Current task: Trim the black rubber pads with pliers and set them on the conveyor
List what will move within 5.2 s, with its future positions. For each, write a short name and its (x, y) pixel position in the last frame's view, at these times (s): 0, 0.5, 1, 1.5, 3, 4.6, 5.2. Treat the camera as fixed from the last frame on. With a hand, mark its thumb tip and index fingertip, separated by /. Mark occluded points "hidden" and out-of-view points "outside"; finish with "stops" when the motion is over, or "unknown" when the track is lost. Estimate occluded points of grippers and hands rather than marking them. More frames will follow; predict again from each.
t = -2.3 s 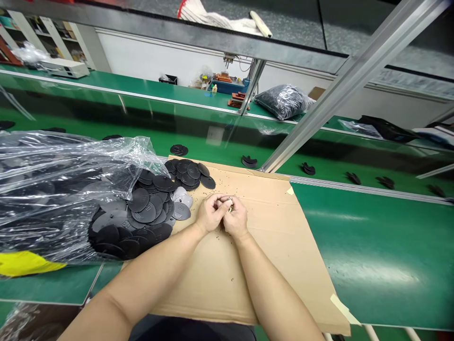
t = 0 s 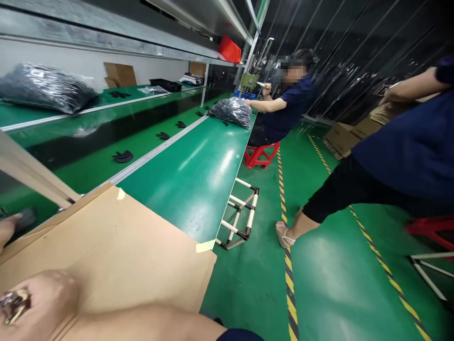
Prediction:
cream-handled pliers: hidden (34, 281) outside outside outside outside outside

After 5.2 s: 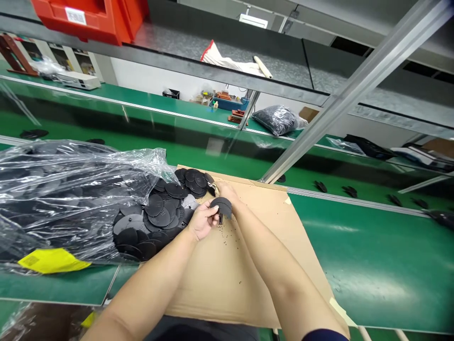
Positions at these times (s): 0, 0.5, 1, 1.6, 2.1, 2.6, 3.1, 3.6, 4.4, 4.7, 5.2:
cream-handled pliers: (214, 189) (232, 194) (226, 196) (233, 206) (230, 205) (238, 210) (235, 207) (233, 208) (235, 212) (232, 216) (235, 212)
bunch of black rubber pads: (221, 207) (213, 201) (211, 202) (209, 202) (202, 200) (216, 205) stops
left hand: (220, 207)/(218, 201) (215, 205)/(213, 203) (214, 204)/(212, 202) (212, 202)/(209, 200) (208, 200)/(209, 197) (223, 206)/(219, 202) (222, 205)/(218, 198) (223, 206)/(220, 200) (219, 202)/(216, 200) (220, 202)/(220, 205) (221, 204)/(219, 200)
right hand: (215, 193)/(211, 187) (230, 199)/(225, 192) (228, 202)/(223, 197) (228, 207)/(227, 200) (226, 204)/(224, 199) (229, 207)/(229, 202) (225, 207)/(224, 207) (223, 209)/(221, 208) stops

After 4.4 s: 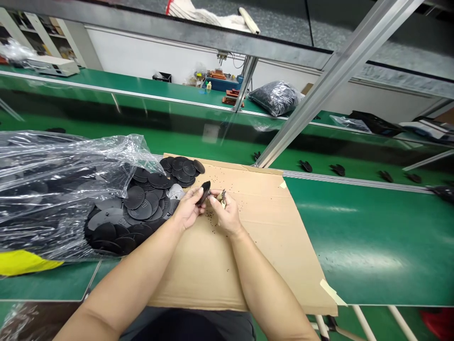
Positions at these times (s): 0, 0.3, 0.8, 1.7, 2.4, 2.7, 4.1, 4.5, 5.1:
cream-handled pliers: (222, 199) (219, 203) (222, 199) (228, 199) (229, 196) (236, 195) hidden hidden hidden
bunch of black rubber pads: (204, 193) (204, 196) (204, 194) (209, 202) (208, 192) (192, 148) (155, 142) stops
bunch of black rubber pads: hidden hidden hidden hidden hidden hidden (215, 169) (207, 193) (196, 191)
left hand: (205, 189)/(204, 187) (205, 189)/(207, 193) (205, 191)/(206, 188) (201, 201)/(202, 201) (207, 192)/(203, 189) (191, 150)/(190, 145) (215, 164)/(210, 163) (212, 200)/(211, 188) (198, 187)/(199, 187)
right hand: (211, 198)/(209, 193) (210, 201)/(206, 196) (210, 198)/(208, 196) (218, 198)/(219, 192) (225, 190)/(223, 186) (234, 187)/(231, 183) unknown

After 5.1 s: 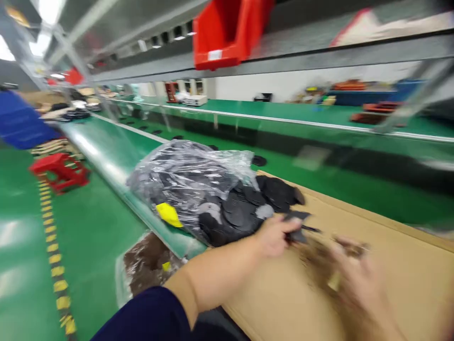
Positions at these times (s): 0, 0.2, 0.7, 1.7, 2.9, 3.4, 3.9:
cream-handled pliers: hidden (329, 249) (324, 250) (328, 250) (303, 253) (304, 258) (306, 258)
bunch of black rubber pads: (297, 226) (293, 224) (292, 226) (292, 223) (293, 236) (293, 240) (294, 242)
left hand: (305, 224)/(301, 223) (298, 219)/(290, 221) (300, 223)/(288, 222) (302, 222)/(291, 217) (302, 230)/(303, 227) (305, 235)/(305, 232) (303, 235)/(305, 232)

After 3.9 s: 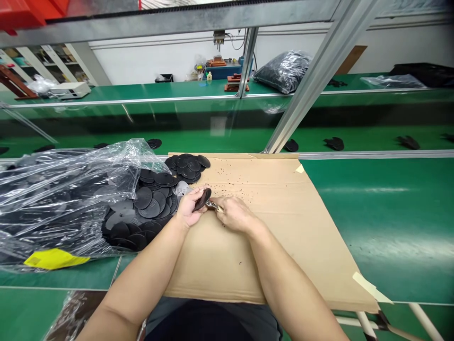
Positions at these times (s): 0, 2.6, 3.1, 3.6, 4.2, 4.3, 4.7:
cream-handled pliers: (214, 206) hidden hidden (229, 188) (231, 187) (231, 188) (229, 192)
bunch of black rubber pads: (203, 199) hidden hidden (210, 187) (210, 191) stops

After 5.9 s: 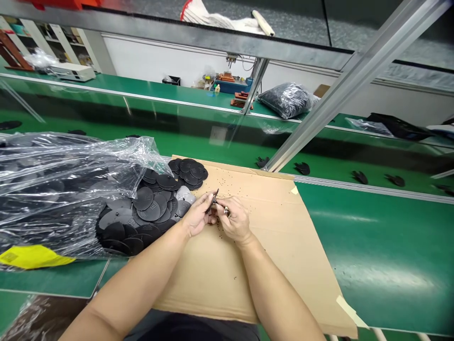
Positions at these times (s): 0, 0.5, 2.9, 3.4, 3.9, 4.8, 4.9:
cream-handled pliers: (226, 210) (236, 207) hidden hidden (236, 199) (220, 204) (220, 204)
bunch of black rubber pads: (212, 202) (213, 199) (171, 144) stops
bunch of black rubber pads: hidden hidden (210, 208) (209, 199) (202, 194) stops
left hand: (213, 195)/(217, 194) (215, 196)/(210, 187) (215, 195)/(209, 188) (213, 200)/(215, 197) (205, 193)/(204, 191) stops
right hand: (219, 207)/(214, 202) (231, 199)/(227, 198) unknown

